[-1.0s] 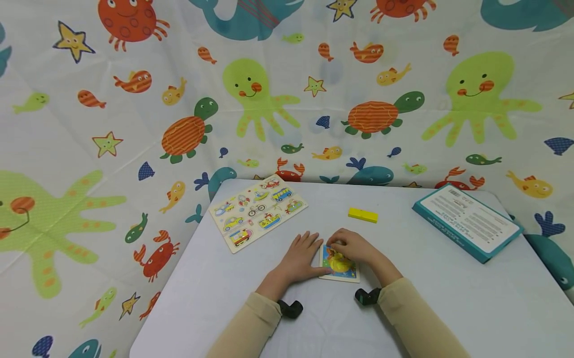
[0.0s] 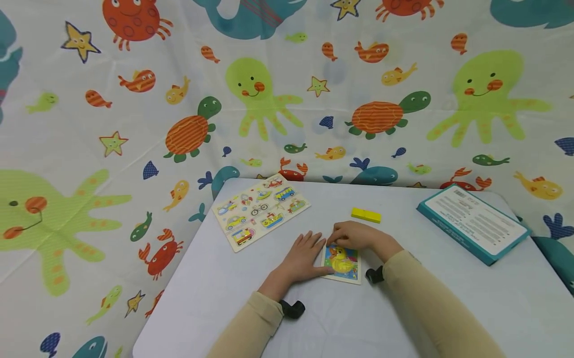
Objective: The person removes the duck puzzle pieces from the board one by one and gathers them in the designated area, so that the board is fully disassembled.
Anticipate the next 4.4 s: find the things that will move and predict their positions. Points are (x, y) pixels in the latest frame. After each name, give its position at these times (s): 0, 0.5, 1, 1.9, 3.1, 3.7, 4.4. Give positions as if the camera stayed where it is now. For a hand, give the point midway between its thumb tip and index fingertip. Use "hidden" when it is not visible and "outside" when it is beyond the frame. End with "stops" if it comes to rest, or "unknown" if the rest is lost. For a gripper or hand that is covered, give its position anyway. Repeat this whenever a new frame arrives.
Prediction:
blue puzzle piece with orange duck beak: (332, 252) (331, 251) (331, 251) (332, 248) (346, 238) (376, 239) (381, 246)
right hand: (325, 246) (322, 245) (321, 244) (324, 242) (340, 234) (372, 234) (376, 240)

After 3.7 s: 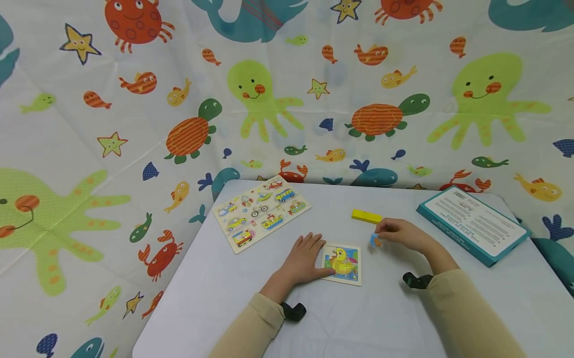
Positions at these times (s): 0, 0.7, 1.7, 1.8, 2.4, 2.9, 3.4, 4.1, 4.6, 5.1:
right hand: (372, 235) (376, 241) (367, 237) (363, 238) (342, 242) (333, 245) stops

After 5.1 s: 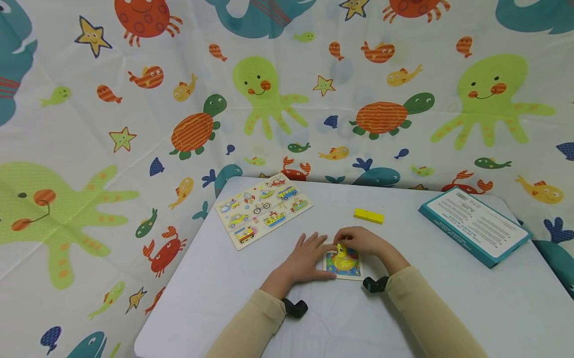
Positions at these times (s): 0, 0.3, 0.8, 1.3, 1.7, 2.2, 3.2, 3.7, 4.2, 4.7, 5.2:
puzzle piece with yellow duck head: (341, 248) (340, 248) (347, 241) (374, 240) (394, 244) (401, 247) stops
right hand: (333, 245) (333, 245) (340, 235) (368, 234) (389, 237) (394, 240) (388, 234) (367, 237) (349, 246) (347, 251) (347, 252)

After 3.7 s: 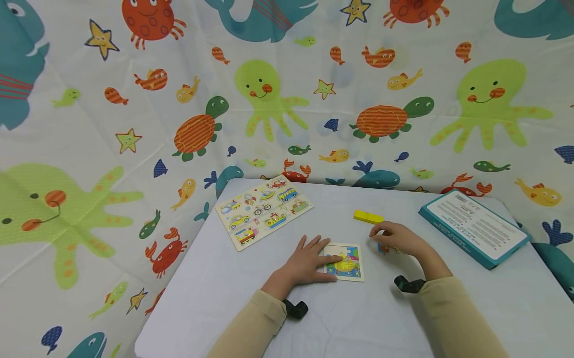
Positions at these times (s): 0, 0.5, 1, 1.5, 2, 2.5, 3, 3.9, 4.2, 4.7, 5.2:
blue, green and pink corner puzzle piece: (353, 251) (353, 252) (353, 253) (353, 253) (352, 253) (352, 251) (352, 251) (398, 240) (410, 244) (420, 249) (421, 250)
right hand: (368, 238) (349, 247) (347, 253) (347, 253) (347, 252) (346, 248) (346, 246) (391, 233) (406, 236) (415, 242) (414, 244)

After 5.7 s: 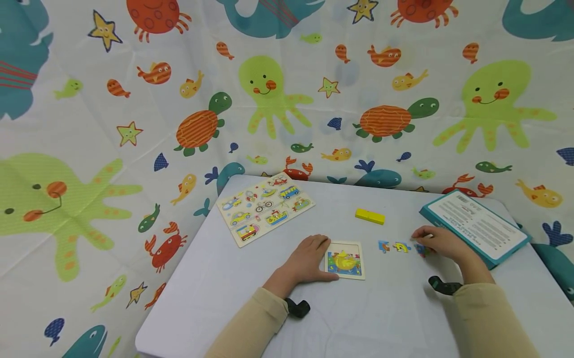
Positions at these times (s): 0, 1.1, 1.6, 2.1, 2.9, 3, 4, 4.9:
blue and yellow duck chest puzzle piece: (333, 260) (333, 260) (333, 258) (332, 258) (333, 258) (333, 257) (343, 251) (381, 253)
right hand: (410, 241) (342, 246) (330, 253) (330, 255) (330, 254) (330, 253) (341, 246) (380, 248)

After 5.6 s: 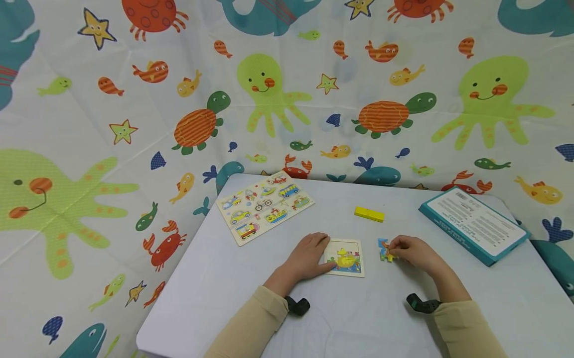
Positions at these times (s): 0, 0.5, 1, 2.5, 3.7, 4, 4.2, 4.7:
right hand: (385, 252) (384, 253) (384, 252) (338, 250) (341, 250) (341, 250) stops

